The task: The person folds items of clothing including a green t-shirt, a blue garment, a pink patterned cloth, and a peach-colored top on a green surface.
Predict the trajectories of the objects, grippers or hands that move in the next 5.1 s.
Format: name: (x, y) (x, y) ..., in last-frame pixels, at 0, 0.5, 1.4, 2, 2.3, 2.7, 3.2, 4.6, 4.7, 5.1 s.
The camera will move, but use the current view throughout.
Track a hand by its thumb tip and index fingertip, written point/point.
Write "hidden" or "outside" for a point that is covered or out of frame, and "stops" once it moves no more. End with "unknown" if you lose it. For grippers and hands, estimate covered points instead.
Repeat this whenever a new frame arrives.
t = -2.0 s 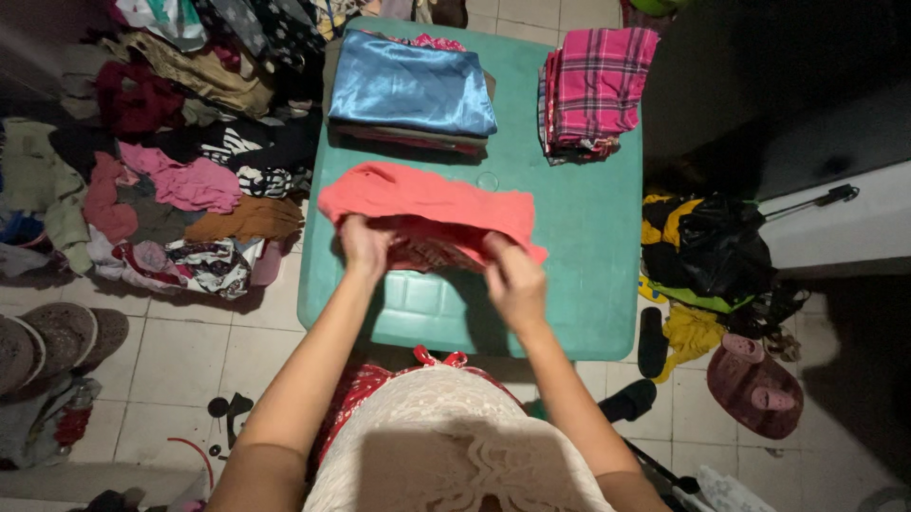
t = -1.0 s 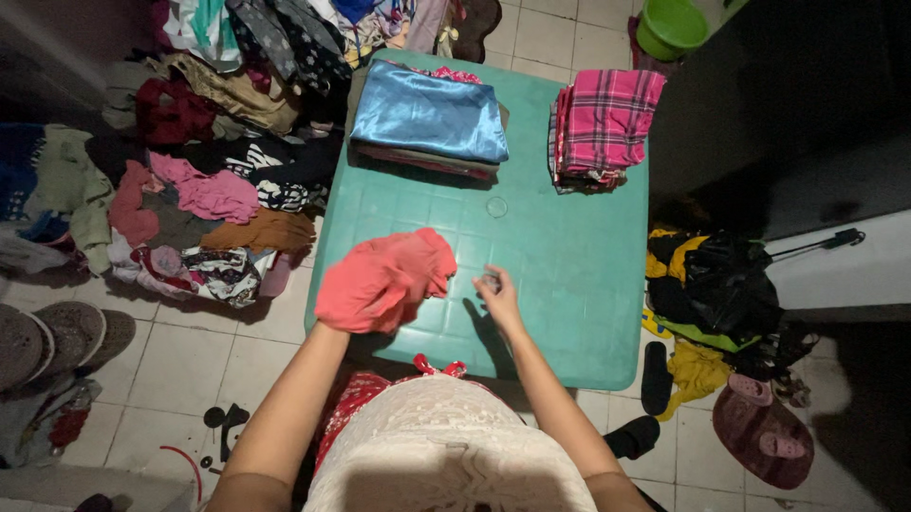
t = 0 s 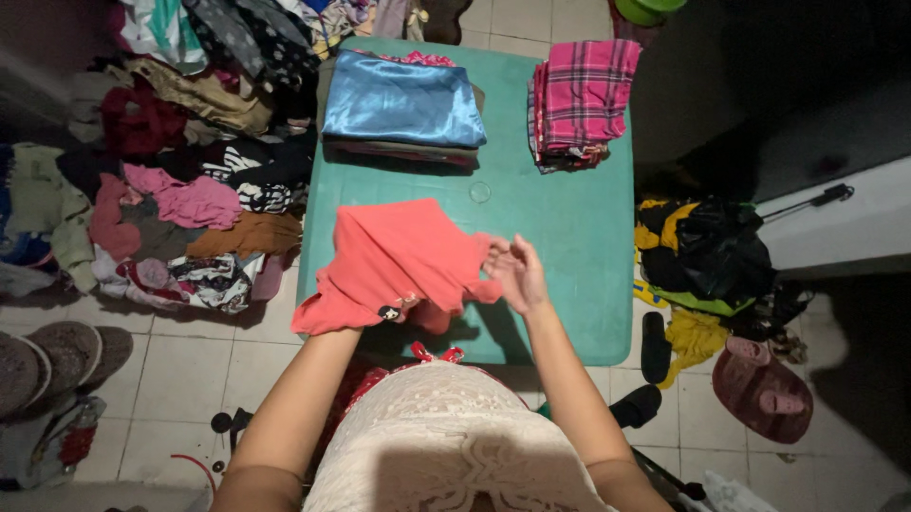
peach-colored t-shirt: (399, 263) (440, 257) (464, 296) (453, 200) (459, 248) (462, 245) (469, 245) (463, 229) (467, 224) (489, 255)
left hand: (394, 246)/(410, 237) (367, 242)/(383, 229) (336, 269)/(358, 261) (282, 194)/(317, 180) (324, 293)/(312, 289) (418, 306)/(404, 288) (385, 300)/(386, 296) (379, 262)/(371, 249) (374, 257)/(363, 245) (363, 256)/(344, 232)
right hand: (515, 236)/(486, 242) (577, 228)/(566, 222) (602, 271)/(603, 266) (672, 260)/(670, 254) (572, 312)/(570, 312) (569, 315)/(570, 313) (578, 311)/(580, 308) (607, 282)/(608, 276) (628, 269)/(633, 263) (720, 239)/(732, 238)

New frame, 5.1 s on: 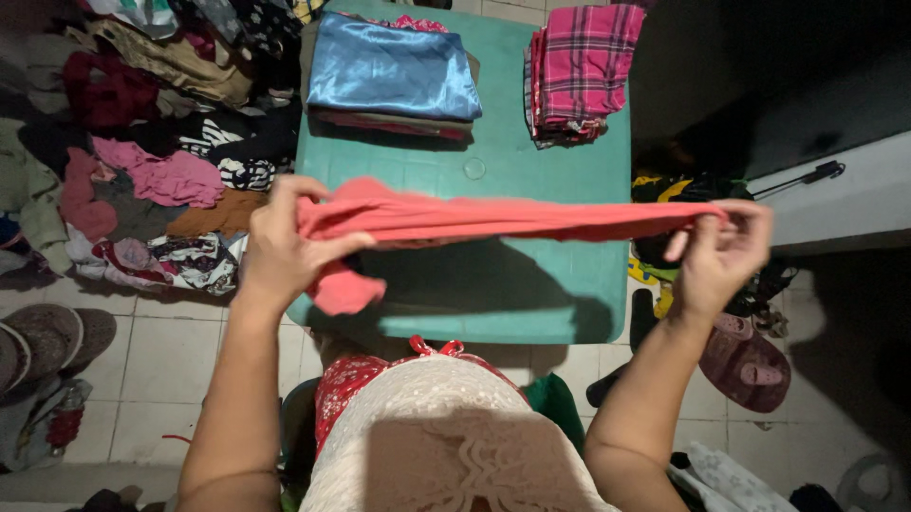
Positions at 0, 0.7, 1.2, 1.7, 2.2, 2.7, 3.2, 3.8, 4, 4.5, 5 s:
peach-colored t-shirt: (477, 222) (474, 222) (467, 204) (452, 245) (455, 234) (461, 237) (455, 212) (450, 130) (447, 94) (464, 224) (463, 226)
left hand: (344, 224)/(323, 198) (305, 167)/(298, 156) (305, 254)/(308, 247) (326, 286)/(317, 270) (351, 260)/(325, 254) (356, 258)/(335, 252) (297, 194)/(295, 199) (251, 50)/(244, 44) (216, 36)/(199, 26) (329, 271)/(323, 260) (341, 275)/(332, 267)
right hand: (706, 205)/(718, 205) (700, 182)/(704, 184) (643, 280)/(644, 282) (571, 288)/(572, 294) (570, 264)/(574, 267) (565, 273)/(573, 279) (628, 243)/(629, 246) (665, 120)/(684, 120) (686, 126)/(706, 127) (578, 280)/(589, 277) (578, 279)/(583, 279)

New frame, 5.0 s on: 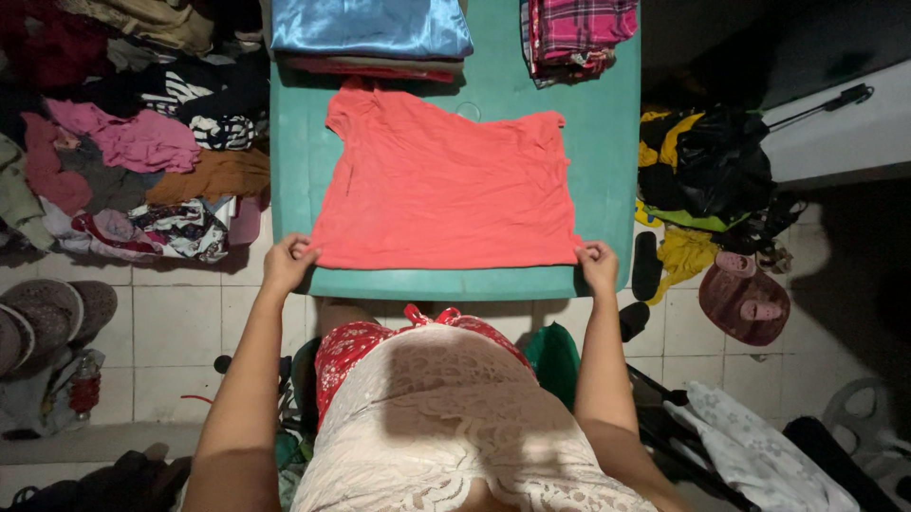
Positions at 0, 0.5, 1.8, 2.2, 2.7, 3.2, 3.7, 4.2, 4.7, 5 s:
peach-colored t-shirt: (447, 191) (450, 185) (415, 196) (423, 209) (417, 235) (387, 236) (405, 156) (438, 154) (436, 164) (422, 164)
left hand: (319, 253)/(309, 244) (329, 247)/(313, 230) (514, 273)/(513, 257) (405, 209)/(404, 220) (330, 213)/(342, 206) (291, 220)/(295, 210) (192, 145)/(203, 148) (224, 108)/(226, 110) (210, 91)/(218, 102) (184, 125)/(186, 135)
right hand: (573, 240)/(578, 239) (572, 249)/(583, 236) (493, 247)/(496, 198) (512, 241)/(513, 232) (524, 200)/(469, 193) (489, 221)/(484, 215) (612, 116)/(598, 114) (656, 115)/(632, 115) (663, 130)/(643, 129) (641, 122)/(639, 132)

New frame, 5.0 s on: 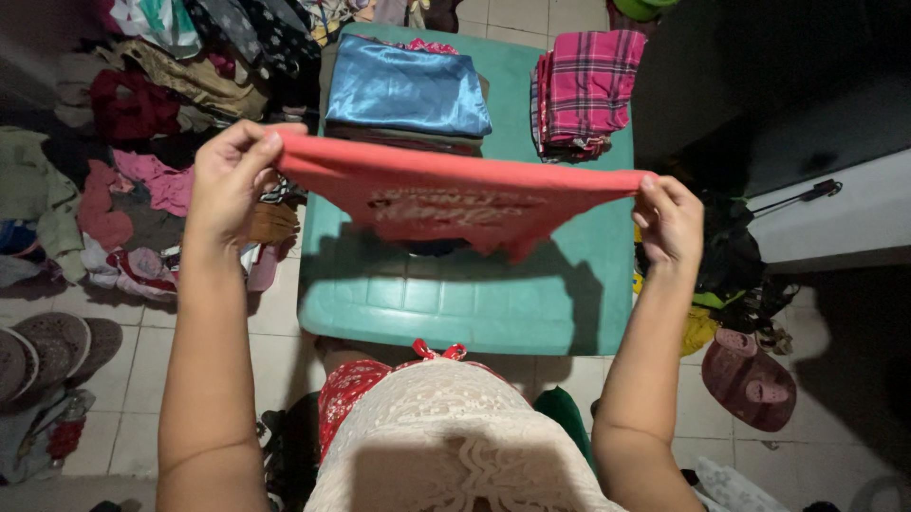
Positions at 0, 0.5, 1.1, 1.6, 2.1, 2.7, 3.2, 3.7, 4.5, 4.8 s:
peach-colored t-shirt: (455, 192) (346, 165) (445, 251) (459, 261) (465, 254) (471, 245) (482, 227) (484, 228) (469, 239) (463, 243)
left hand: (274, 139)/(273, 146) (217, 219)/(211, 226) (485, 382)/(487, 376) (518, 399)/(527, 394) (423, 341)/(428, 317) (371, 299)/(374, 288) (400, 250)/(390, 228) (399, 241)/(387, 219) (368, 267)/(361, 252) (409, 189)/(398, 172)
right hand: (649, 178)/(646, 186) (540, 125)/(543, 128) (555, 206)/(573, 197) (564, 207)/(574, 199) (491, 344)/(503, 330) (528, 342)/(529, 334) (537, 293)/(551, 274) (550, 290)/(563, 280) (552, 289)/(562, 279) (550, 214)/(551, 204)

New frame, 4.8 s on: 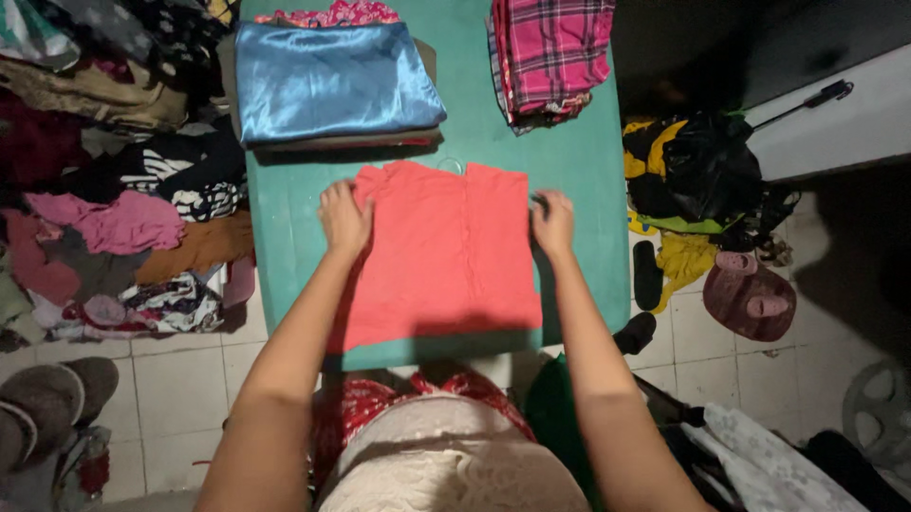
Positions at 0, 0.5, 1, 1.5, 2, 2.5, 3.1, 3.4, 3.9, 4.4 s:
left hand: (369, 202)/(353, 185) (381, 175)/(384, 163) (376, 265)/(375, 255) (373, 207)/(366, 198) (372, 228)/(351, 227) (345, 203)/(329, 200) (425, 233)/(420, 227) (413, 253)/(408, 245) (365, 237)/(362, 231) (366, 223)/(357, 212)
right hand: (536, 205)/(537, 194) (509, 184)/(514, 176) (523, 257)/(522, 246) (512, 235)/(517, 227) (528, 227)/(540, 228) (531, 219)/(542, 217) (481, 244)/(483, 242) (461, 242)/(468, 240) (437, 231)/(440, 227) (435, 227)/(437, 222)

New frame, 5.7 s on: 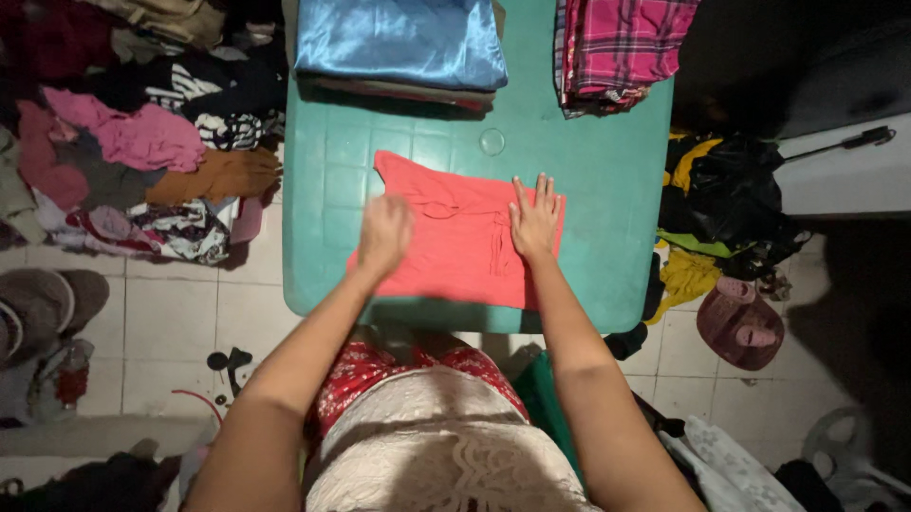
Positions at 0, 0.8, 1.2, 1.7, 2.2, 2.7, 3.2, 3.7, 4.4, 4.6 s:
peach-colored t-shirt: (458, 238) (457, 242) (452, 246) (461, 229) (465, 223) (457, 229) (466, 230) (461, 223) (454, 235) (457, 208)
left hand: (411, 219)/(405, 205) (349, 281)/(342, 284) (335, 287)/(331, 281) (383, 147)/(371, 165) (377, 140)/(370, 135) (389, 156)/(369, 140) (376, 198)/(376, 182) (383, 245)/(367, 222) (385, 166)/(389, 151) (382, 137)/(380, 122)
right hand: (511, 202)/(517, 177) (436, 280)/(436, 262) (489, 298)/(503, 270) (478, 220)/(485, 192) (497, 190)/(508, 162) (528, 188)/(538, 162) (487, 211)/(495, 179) (523, 231)/(538, 209) (541, 195)/(541, 186) (546, 168)/(545, 159)

